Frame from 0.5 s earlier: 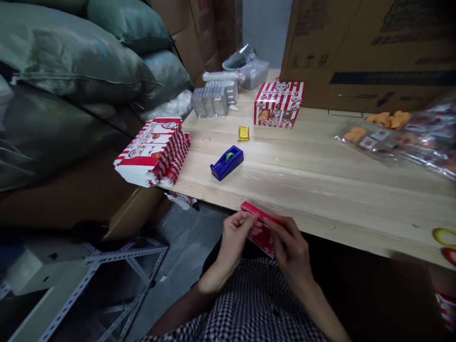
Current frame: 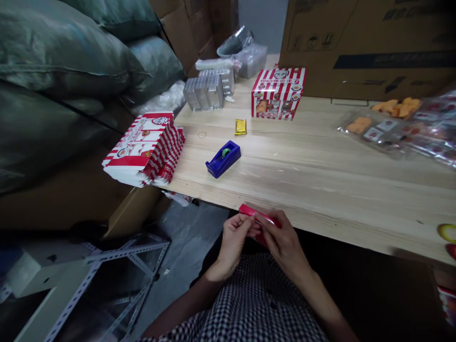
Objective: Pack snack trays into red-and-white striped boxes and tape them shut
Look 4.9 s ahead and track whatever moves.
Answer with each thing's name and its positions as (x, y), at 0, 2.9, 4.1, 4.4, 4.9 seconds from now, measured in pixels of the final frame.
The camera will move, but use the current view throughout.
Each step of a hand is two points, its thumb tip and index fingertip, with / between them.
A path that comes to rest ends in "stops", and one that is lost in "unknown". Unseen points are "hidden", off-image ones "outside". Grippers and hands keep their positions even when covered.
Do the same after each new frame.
red-and-white striped box: (258, 224) hidden outside stops
red-and-white striped box: (138, 143) (136, 83) (268, 227) (265, 237) (267, 241)
left hand: (255, 216)/(257, 222) (111, 161)/(131, 155) (263, 217)/(260, 207) (249, 210)/(250, 200) (249, 213)/(249, 197)
right hand: (267, 228)/(254, 213) (321, 137)/(320, 110) (280, 229)/(292, 200) (275, 230)/(291, 205) (292, 223)/(296, 202)

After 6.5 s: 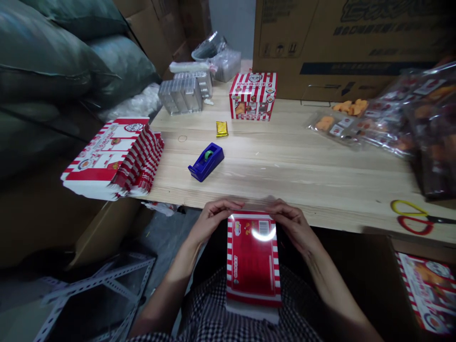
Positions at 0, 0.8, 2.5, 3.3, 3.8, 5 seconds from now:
red-and-white striped box: (253, 260) (256, 257) (263, 244) (249, 225) (246, 226) (239, 232)
left hand: (235, 211)/(240, 210) (247, 210)/(252, 207) (200, 164)/(196, 170) (227, 214)/(228, 201) (243, 221)/(225, 203) (239, 197)/(242, 183)
right hand: (271, 214)/(269, 213) (269, 211)/(263, 208) (290, 226)/(283, 215) (271, 239)/(261, 226) (267, 245)/(254, 234) (265, 210)/(252, 199)

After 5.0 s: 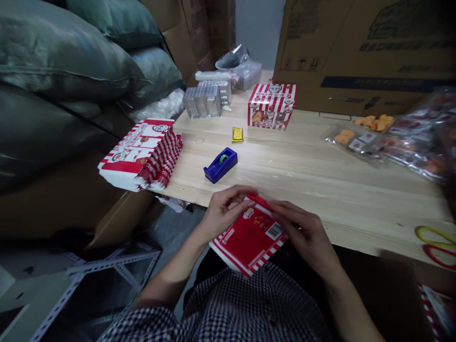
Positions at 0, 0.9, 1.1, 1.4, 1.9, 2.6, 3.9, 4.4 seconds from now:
red-and-white striped box: (249, 234) (274, 179) (273, 177) (277, 178) (270, 181) (281, 208) (280, 216) (284, 216)
clear wrapped snack tray: (356, 143) (356, 143) (360, 138) (364, 127) (210, 179) (215, 213) hidden (225, 207)
left hand: (252, 201)/(256, 187) (250, 193)/(252, 177) (241, 195)/(241, 180) (272, 183)/(263, 166) (200, 188)/(195, 181) (200, 206)/(198, 199) unknown
right hand: (277, 216)/(265, 204) (362, 147)/(368, 134) (367, 136)/(372, 134) (354, 146)/(347, 143) (269, 203)/(265, 167) (278, 224)/(263, 187) (269, 236)/(264, 193) (272, 233)/(267, 194)

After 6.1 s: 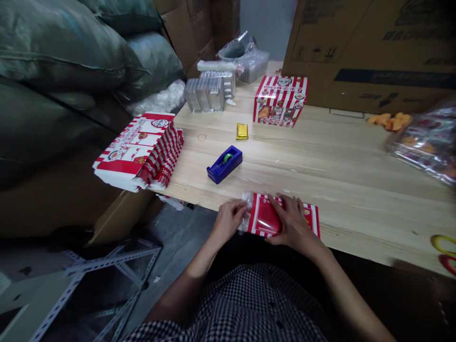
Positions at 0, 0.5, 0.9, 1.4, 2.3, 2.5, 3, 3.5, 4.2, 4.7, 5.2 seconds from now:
red-and-white striped box: (283, 218) (289, 204) (276, 257) (275, 258) (276, 255) (277, 253) (278, 260) (279, 259) (279, 258) (277, 257) (278, 261)
clear wrapped snack tray: (247, 212) (270, 178) (277, 207) (275, 232) (278, 227) (279, 225) (279, 235) stops
left hand: (248, 208)/(251, 206) (261, 198)/(255, 179) (258, 221)/(250, 190) (262, 240)/(269, 234) (258, 225)/(264, 230) (259, 223)/(263, 230) (262, 232)/(263, 241) (267, 225)/(266, 238) (263, 230)/(264, 234) (266, 226)/(258, 220) (265, 231)/(273, 226)
right hand: (268, 234)/(268, 195) (271, 213)/(297, 180) (298, 230)/(305, 205) (291, 240)/(282, 235) (302, 240)/(301, 225) (298, 237)/(298, 226) (298, 237)/(302, 250) (298, 237)/(302, 251) (300, 239)/(299, 244) (301, 235)/(308, 233) (301, 239)/(295, 232)

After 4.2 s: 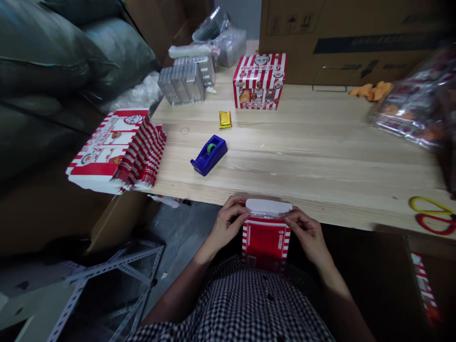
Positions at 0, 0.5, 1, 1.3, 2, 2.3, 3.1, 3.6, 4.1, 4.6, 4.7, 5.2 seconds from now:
red-and-white striped box: (266, 238) (264, 238) (265, 241) (266, 245) (263, 241) (263, 237) (262, 258) (264, 258) (266, 264) (263, 255) (264, 255) (264, 259)
left hand: (249, 214)/(251, 218) (251, 210)/(244, 205) (250, 215)/(258, 209) (255, 220)/(261, 217) (251, 217)/(258, 211) (249, 206)/(255, 197) (240, 219)/(245, 210) (243, 219)/(248, 210) (254, 223)/(260, 213) (246, 217)/(254, 207) (247, 217)/(254, 206) (248, 215)/(256, 215)
right hand: (286, 218)/(285, 223) (286, 214)/(293, 212) (286, 218)/(280, 212) (288, 221)/(281, 216) (285, 217)/(276, 210) (284, 207)/(279, 194) (296, 214)/(294, 210) (325, 207)/(321, 206) (284, 225)/(281, 231) (286, 216)/(287, 197) (286, 215)/(280, 203) (288, 218)/(281, 221)

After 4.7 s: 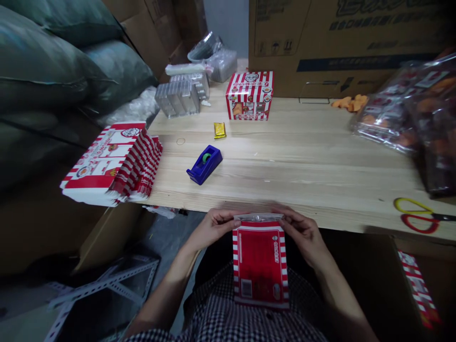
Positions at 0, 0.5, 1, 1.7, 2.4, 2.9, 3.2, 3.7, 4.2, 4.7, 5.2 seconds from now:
left hand: (242, 224)/(249, 213) (244, 222)/(252, 222) (251, 218)/(256, 213) (251, 220)/(254, 220) (245, 232)/(258, 220) (246, 232)/(254, 221) (247, 231)/(253, 223) (259, 221)/(262, 223) (267, 220)/(261, 226) (266, 221)/(260, 227) (261, 233)/(269, 224)
right hand: (280, 220)/(274, 209) (282, 223)/(276, 227) (271, 217)/(266, 213) (269, 220)/(266, 221) (279, 224)/(272, 219) (283, 227)/(273, 218) (277, 223)/(273, 218) (281, 221)/(270, 214) (278, 230)/(268, 212) (279, 232)/(268, 212) (291, 235)/(282, 223)

